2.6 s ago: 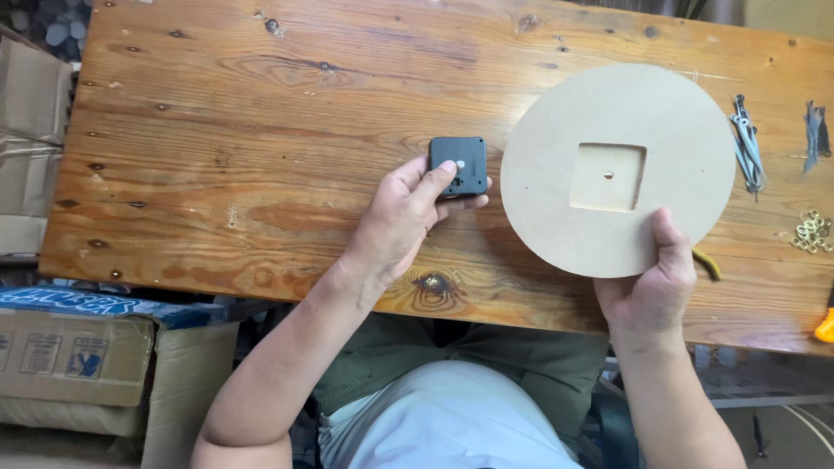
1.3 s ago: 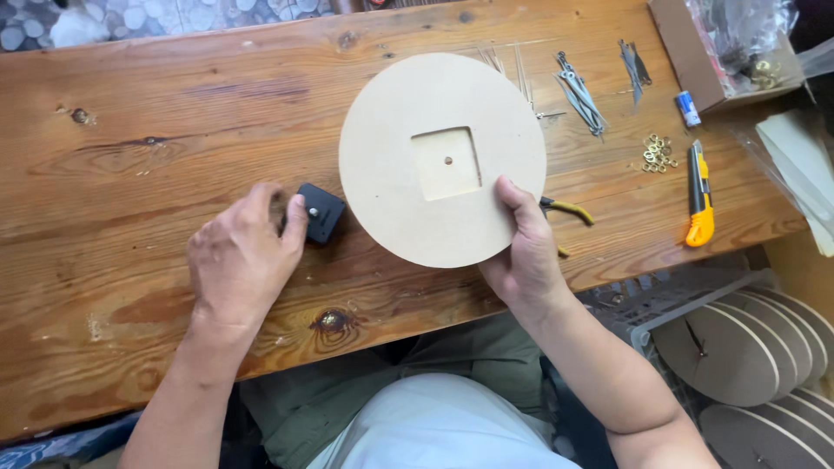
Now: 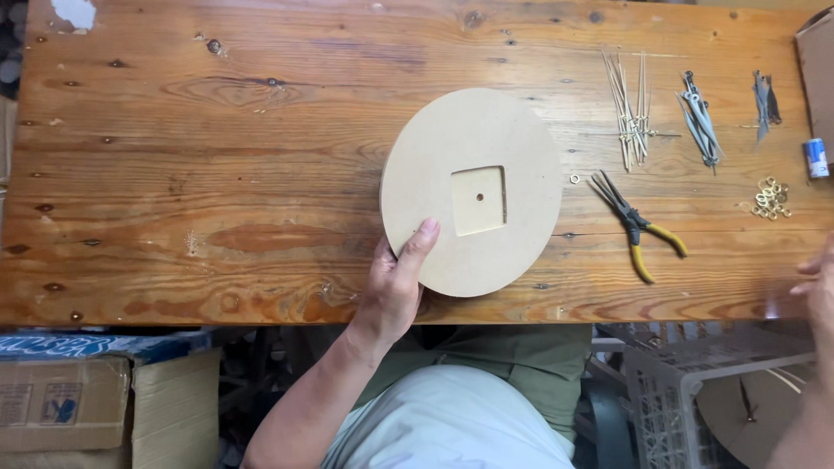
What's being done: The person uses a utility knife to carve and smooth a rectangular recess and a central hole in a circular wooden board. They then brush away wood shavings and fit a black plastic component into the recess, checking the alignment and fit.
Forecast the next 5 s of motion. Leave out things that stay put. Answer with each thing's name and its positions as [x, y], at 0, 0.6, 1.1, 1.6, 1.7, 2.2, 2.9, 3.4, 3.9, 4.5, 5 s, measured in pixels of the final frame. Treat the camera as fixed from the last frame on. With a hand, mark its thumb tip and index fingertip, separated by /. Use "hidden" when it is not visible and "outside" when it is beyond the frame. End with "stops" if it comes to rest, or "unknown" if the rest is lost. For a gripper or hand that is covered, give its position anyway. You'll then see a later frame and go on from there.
round wooden board: [472, 193] [457, 198] [459, 201] [459, 201] [458, 201] [462, 200] [461, 198] [459, 198] [454, 196] [460, 213] [478, 209]
yellow and black utility knife: hidden [594, 259] [557, 245] [508, 211] [506, 210] [506, 217] [506, 226] [512, 246] [507, 240] [512, 247] [532, 249]
left hand: [434, 233]/[440, 199] [423, 242]/[429, 208] [429, 242]/[443, 216] [431, 242]/[441, 218] [430, 241]/[442, 219] [432, 243]/[440, 221] [435, 246]/[443, 225] [438, 254]/[449, 238] [438, 255]/[449, 249] [427, 231]/[443, 200] [437, 249]/[439, 213]
right hand: outside/[812, 254] [611, 277]/[572, 248] [558, 264]/[544, 227] [527, 237]/[508, 206] [529, 233]/[505, 205] [525, 244]/[504, 207] [519, 252]/[506, 213] [507, 265]/[503, 222] [503, 261]/[498, 216] [510, 267]/[497, 223] [531, 267]/[517, 223]

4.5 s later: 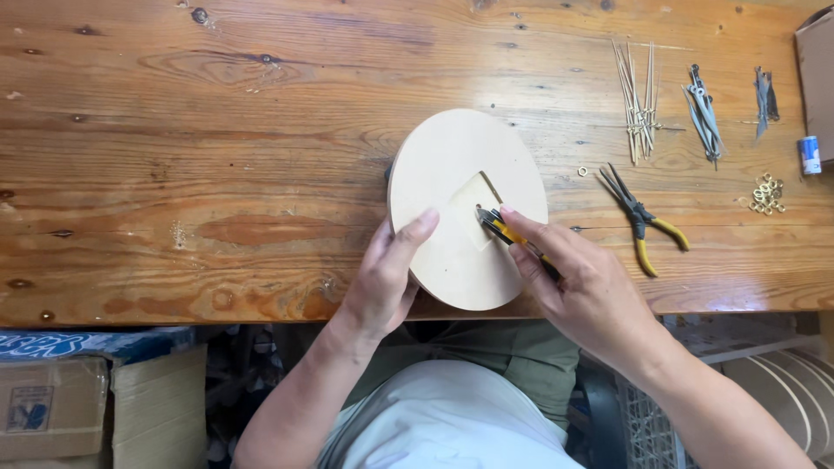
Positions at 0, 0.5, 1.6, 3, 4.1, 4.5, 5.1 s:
round wooden board: [468, 208] [486, 205] [482, 205] [486, 215] [482, 212] [482, 215] [479, 208]
yellow and black utility knife: [523, 244] [542, 246] [532, 252] [536, 272] [536, 259] [535, 269] [522, 266]
left hand: [436, 228]/[447, 195] [445, 246]/[444, 208] [445, 263]/[440, 209] [454, 270]/[441, 236] [444, 249]/[436, 210] [449, 261]/[440, 227] [467, 286]/[455, 247]
right hand: [519, 264]/[507, 219] [540, 263]/[526, 219] [529, 269]/[514, 229] [525, 289]/[518, 246] [534, 277]/[517, 228] [526, 285]/[516, 241] [520, 279]/[507, 235]

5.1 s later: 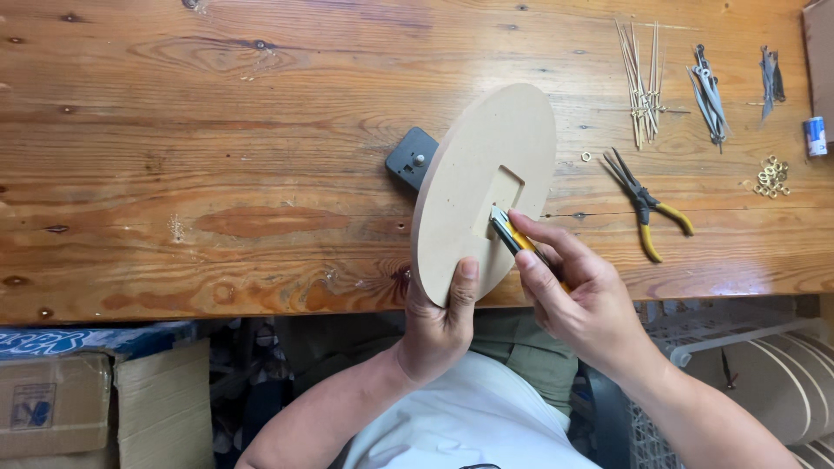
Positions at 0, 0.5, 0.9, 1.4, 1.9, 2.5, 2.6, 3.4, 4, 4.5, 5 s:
yellow and black utility knife: [528, 254] [547, 238] [537, 239] [535, 251] [534, 249] [529, 260] [528, 262] [535, 243] [526, 257] [537, 255] [531, 258]
left hand: [472, 275]/[459, 236] [440, 230]/[451, 203] [449, 242]/[458, 219] [459, 265]/[452, 230] [446, 246]/[451, 204] [459, 264]/[467, 237] [460, 266]/[465, 238] [436, 248]/[431, 214] [444, 256]/[439, 234] [457, 262]/[456, 227] [464, 265]/[447, 221]

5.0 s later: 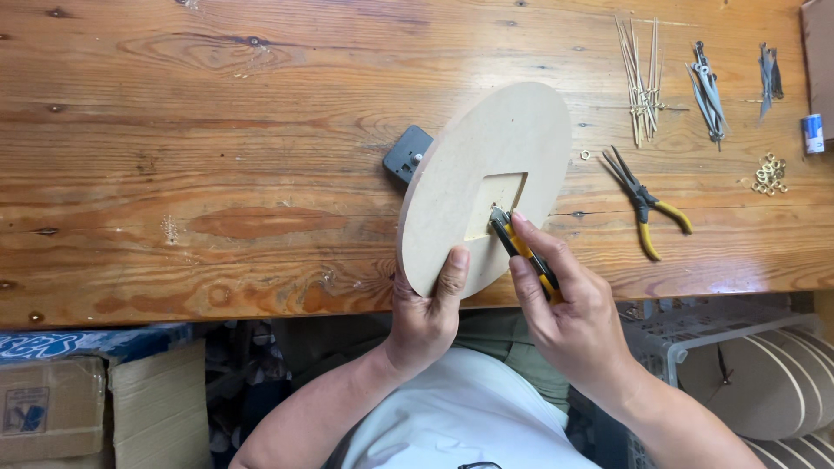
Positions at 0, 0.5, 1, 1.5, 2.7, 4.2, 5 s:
round wooden board: [483, 191] [482, 190] [498, 183] [557, 225] [531, 275] [492, 223] [526, 222]
yellow and black utility knife: [530, 258] [527, 272] [610, 233] [625, 242] [577, 358] [543, 350] [648, 247]
left hand: [463, 266]/[445, 221] [459, 267]/[442, 230] [470, 252]/[455, 210] [515, 290]/[516, 251] [489, 338]/[502, 297] [441, 262]/[442, 214] [463, 287]/[459, 265]
right hand: [517, 275]/[519, 231] [528, 269]/[510, 225] [552, 244]/[592, 250] [574, 247]/[609, 262] [545, 304]/[569, 339] [534, 293]/[528, 324] [589, 247]/[631, 246]

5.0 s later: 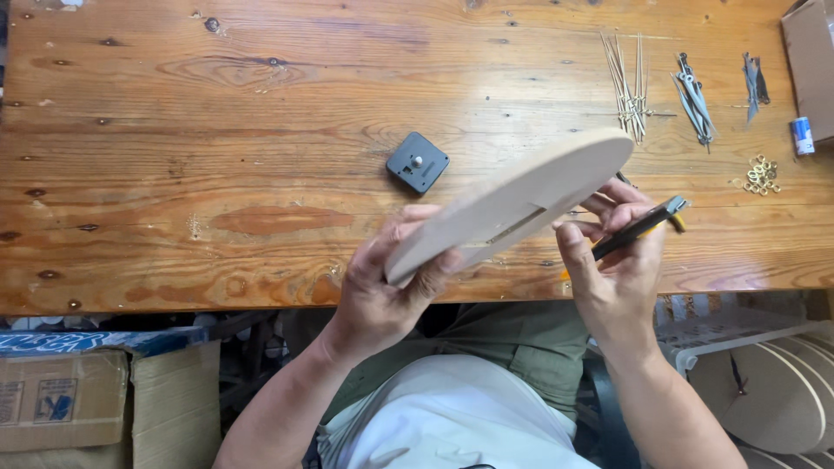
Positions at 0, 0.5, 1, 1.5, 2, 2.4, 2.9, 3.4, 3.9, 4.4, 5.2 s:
round wooden board: [509, 208] [552, 294] [510, 215] [475, 210] [479, 217] [480, 222] [475, 217] [476, 215] [476, 214] [492, 212] [482, 209]
yellow and black utility knife: [628, 234] [677, 222] [648, 237] [610, 238] [541, 250] [529, 248] [532, 262] [529, 267] [533, 259] [554, 258] [544, 259]
left hand: [454, 269]/[450, 249] [486, 335]/[520, 337] [372, 244]/[401, 185] [434, 258]/[448, 232] [442, 263]/[460, 257] [448, 272]/[442, 297] [448, 271]/[447, 293] [455, 281]/[452, 305] [435, 280]/[450, 227] [440, 266]/[451, 223] [440, 262]/[433, 221]
right hand: [574, 236]/[613, 235] [659, 234]/[579, 210] [603, 244]/[637, 252] [611, 262]/[605, 256] [539, 268]/[541, 236] [538, 272]/[533, 237] [524, 275]/[525, 240] [515, 281]/[519, 251] [519, 275]/[519, 242] [541, 270]/[546, 236] [532, 270]/[536, 237]

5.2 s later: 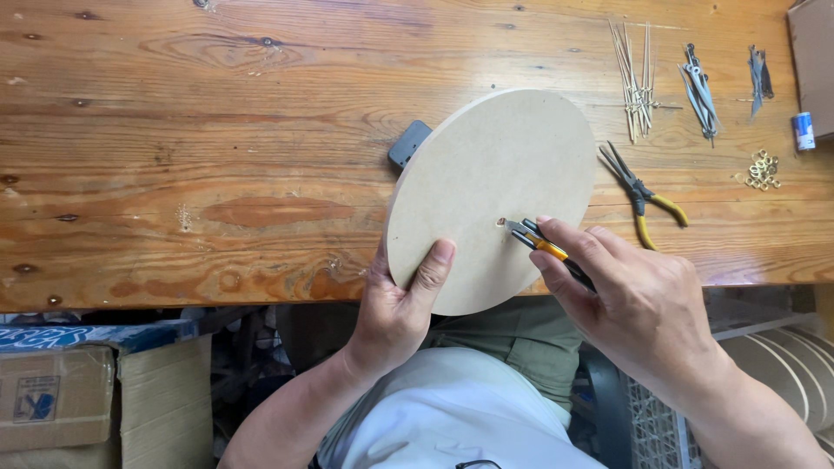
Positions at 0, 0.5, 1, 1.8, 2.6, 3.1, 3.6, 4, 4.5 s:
yellow and black utility knife: [554, 254] [546, 262] [547, 265] [531, 281] [633, 225] [622, 223] [543, 257] [533, 269] [517, 283]
left hand: [448, 256]/[439, 214] [451, 266]/[438, 219] [459, 276]/[441, 237] [471, 300]/[418, 273] [410, 265]/[444, 218] [435, 240]/[454, 212] [449, 271]/[465, 247] [462, 286]/[462, 246] [474, 300]/[450, 250]
right hand: [541, 265]/[546, 231] [537, 273]/[540, 237] [530, 279]/[533, 246] [525, 278]/[521, 266] [576, 236]/[614, 240] [624, 248]/[616, 239] [539, 275]/[547, 240] [524, 285]/[535, 251] [515, 286]/[519, 274]

